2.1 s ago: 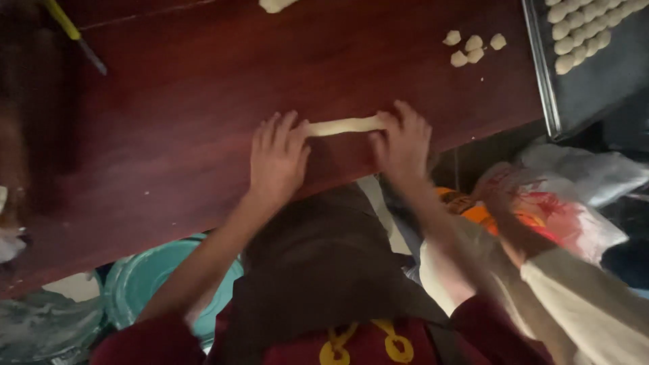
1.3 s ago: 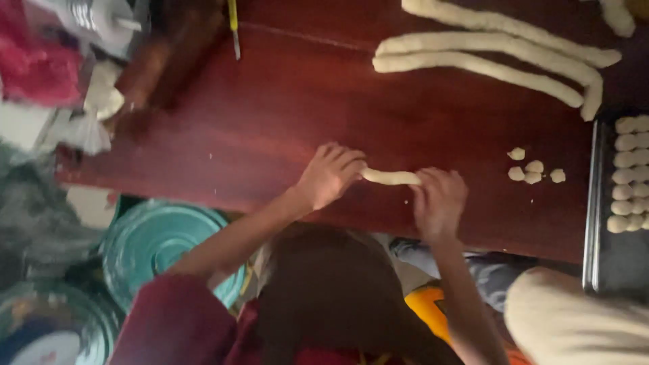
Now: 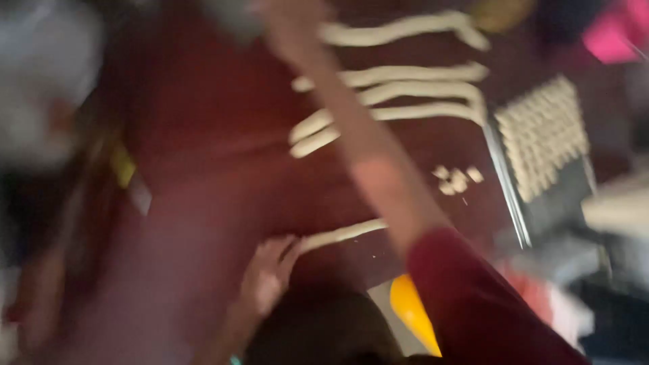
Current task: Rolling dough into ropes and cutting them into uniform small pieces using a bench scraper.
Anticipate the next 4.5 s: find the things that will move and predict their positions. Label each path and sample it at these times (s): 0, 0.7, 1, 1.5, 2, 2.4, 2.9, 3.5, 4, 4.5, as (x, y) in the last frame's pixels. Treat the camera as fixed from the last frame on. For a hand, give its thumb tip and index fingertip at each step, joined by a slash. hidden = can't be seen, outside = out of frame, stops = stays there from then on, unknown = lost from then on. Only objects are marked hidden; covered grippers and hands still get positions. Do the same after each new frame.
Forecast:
short dough rope: (340, 234) (351, 233) (350, 256) (343, 232) (364, 260) (341, 262) (317, 262) (322, 252) (370, 245) (383, 244)
bench scraper with wooden handle: (235, 18) (466, 201) (515, 288) (500, 286) (334, 278) (314, 276) (348, 242) (335, 209) (340, 239) (357, 252)
left hand: (293, 255)/(301, 238) (335, 223)/(318, 188) (348, 296)/(334, 261) (396, 238)/(387, 205) (295, 274)/(290, 260) (294, 275)/(290, 263) (292, 280)/(289, 259) (313, 269)/(308, 255) (321, 254)/(320, 244) (334, 257)/(332, 242)
right hand: (264, 5)/(268, 15) (492, 219)/(493, 207) (518, 313)/(525, 300) (501, 304)/(503, 277) (340, 300)/(354, 280) (317, 297)/(328, 276) (338, 264)/(355, 252) (341, 247)/(355, 235) (341, 260)/(358, 239) (357, 273)/(373, 260)

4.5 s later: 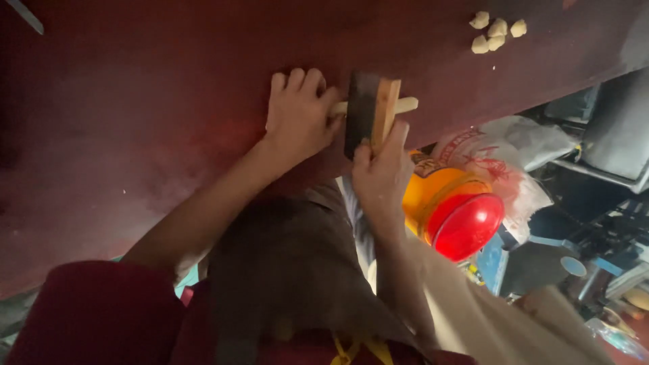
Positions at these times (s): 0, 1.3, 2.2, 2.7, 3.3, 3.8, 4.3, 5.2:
short dough rope: (404, 104) (369, 108) (393, 103) (405, 100) (406, 108) (408, 96) hidden hidden
bench scraper with wooden handle: (371, 112) (407, 108) (412, 96) (445, 110) (502, 96) (443, 106) (473, 91) (434, 122)
bunch of cut dough pieces: hidden (291, 121) (291, 121) (291, 121) (291, 121) (291, 121) (291, 121) (322, 120)
left hand: (337, 119)/(338, 98) (363, 120)/(367, 96) (374, 117)/(377, 99) (397, 108)/(406, 87) (379, 119)/(382, 101) (401, 102)/(411, 86) (378, 111)/(398, 81) (298, 140)/(296, 105)
right hand: (367, 139)/(391, 123) (395, 137)/(418, 128) (399, 123)/(432, 105) (428, 129)/(453, 122) (477, 122)/(519, 90) (425, 130)/(448, 119) (468, 103)/(495, 87) (393, 122)/(390, 90)

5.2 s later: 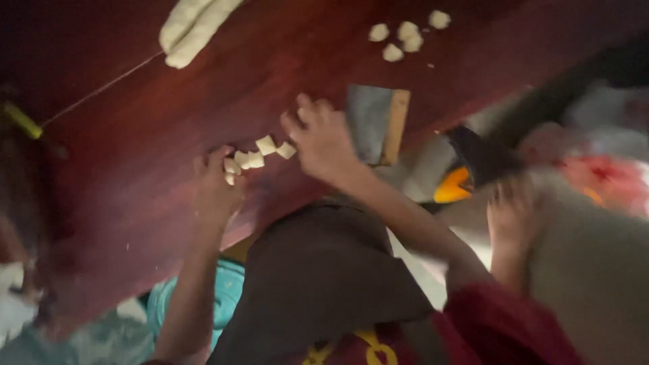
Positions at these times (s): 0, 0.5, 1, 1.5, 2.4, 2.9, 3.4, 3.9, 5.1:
bunch of cut dough pieces: (259, 155) (361, 102) (387, 20) stops
small dough piece: hidden hidden hidden hidden hidden hidden hidden (361, 115) (345, 113)
left hand: (237, 176)/(227, 149) (356, 92)/(363, 76) (261, 115)/(269, 106) (239, 194)/(241, 179) (246, 125)/(248, 112) (265, 156)/(266, 144) (300, 114)/(306, 98) (357, 107)/(364, 103) (347, 97)/(355, 105)
right hand: (304, 142)/(287, 116) (367, 121)/(358, 99) (469, 103)/(478, 88) (471, 32)/(477, 6) (397, 58)/(403, 40) (397, 64)/(411, 36) (295, 115)/(290, 92) (383, 109)/(385, 105) (350, 106)/(352, 92)

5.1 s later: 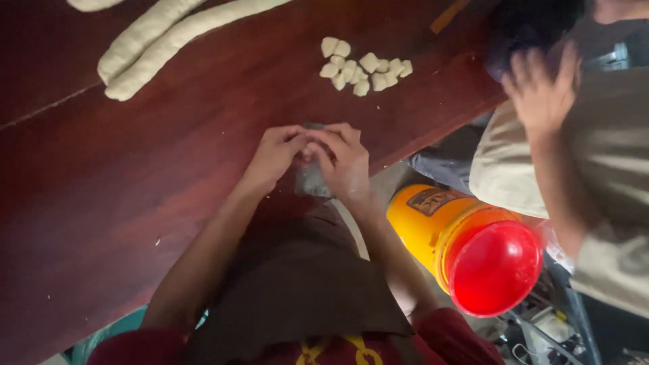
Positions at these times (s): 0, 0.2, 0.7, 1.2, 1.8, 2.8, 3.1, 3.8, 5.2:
long dough rope: (198, 24) (198, 24) (198, 24) (198, 24) (198, 24) (198, 24) (198, 24) (198, 24) (240, 5)
small dough piece: (306, 148) (306, 147) (287, 111) (301, 105) (327, 142) hidden hidden hidden hidden
left hand: (308, 132)/(316, 139) (303, 131)/(313, 140) (279, 106)/(287, 98) (293, 100)/(298, 98) (321, 138)/(326, 137) (295, 113)/(298, 112) (250, 151)/(257, 144) (177, 126)/(182, 121) (154, 75)/(141, 47)
right hand: (311, 144)/(313, 132) (321, 133)/(322, 128) (316, 89)/(319, 82) (348, 54)/(355, 54) (330, 145)/(336, 134) (392, 73)/(401, 59) (329, 132)/(334, 115) (158, 132)/(153, 121) outside

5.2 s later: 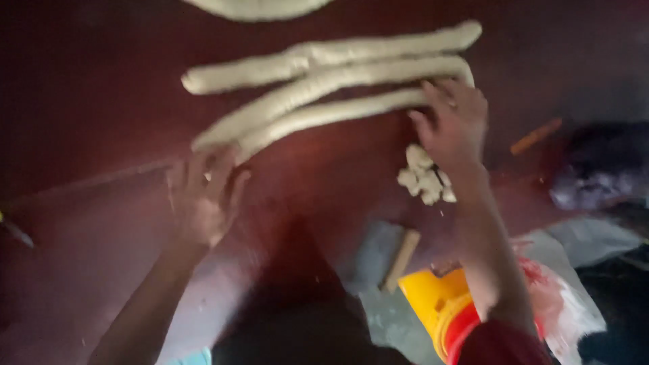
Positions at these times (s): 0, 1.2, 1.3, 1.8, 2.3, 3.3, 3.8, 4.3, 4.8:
long dough rope: (330, 112) (239, 294) (230, 300) (246, 280) (224, 257) (218, 214) (225, 271) (246, 277) (238, 237)
left hand: (236, 171)/(232, 147) (203, 358)/(188, 345) (229, 336)/(201, 315) (249, 329)/(215, 300) (182, 281)/(142, 254) (236, 223)/(193, 182) (312, 285)/(301, 255) (323, 254)/(301, 220) (344, 199)/(322, 158)
right hand: (420, 108)/(430, 89) (301, 289)/(296, 263) (242, 334)/(235, 299) (244, 322)/(233, 285) (181, 264)/(166, 240) (264, 164)/(286, 118) (311, 259)/(322, 221) (339, 245)/(351, 187) (327, 202)/(338, 163)

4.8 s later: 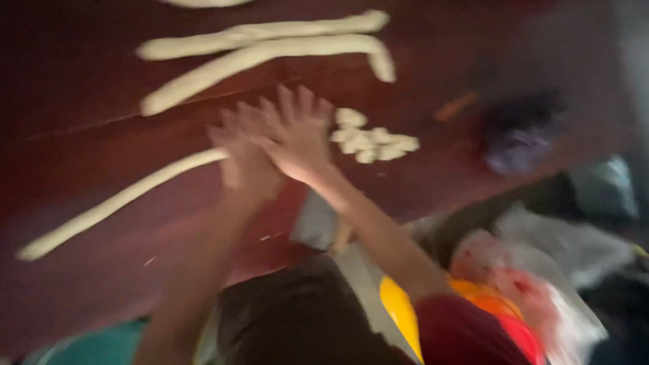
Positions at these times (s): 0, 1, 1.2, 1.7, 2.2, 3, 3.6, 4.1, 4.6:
long dough rope: (177, 168) (127, 211) (140, 196) (159, 206) (156, 225) (191, 181) (183, 183) (189, 183) (118, 243)
left hand: (278, 145)/(254, 105) (90, 277)/(43, 251) (80, 233)/(35, 212) (145, 274)/(110, 253) (126, 296)/(89, 269) (262, 169)/(240, 134) (290, 178)/(270, 144) (214, 210)/(198, 200) (46, 311)/(33, 308)
right hand: (258, 140)/(264, 103) (121, 268)/(101, 224) (131, 227)/(116, 187) (121, 310)/(103, 259) (130, 303)/(113, 253) (248, 163)/(247, 125) (288, 163)/(288, 123) (298, 153)/(300, 126) (358, 196)/(375, 198)

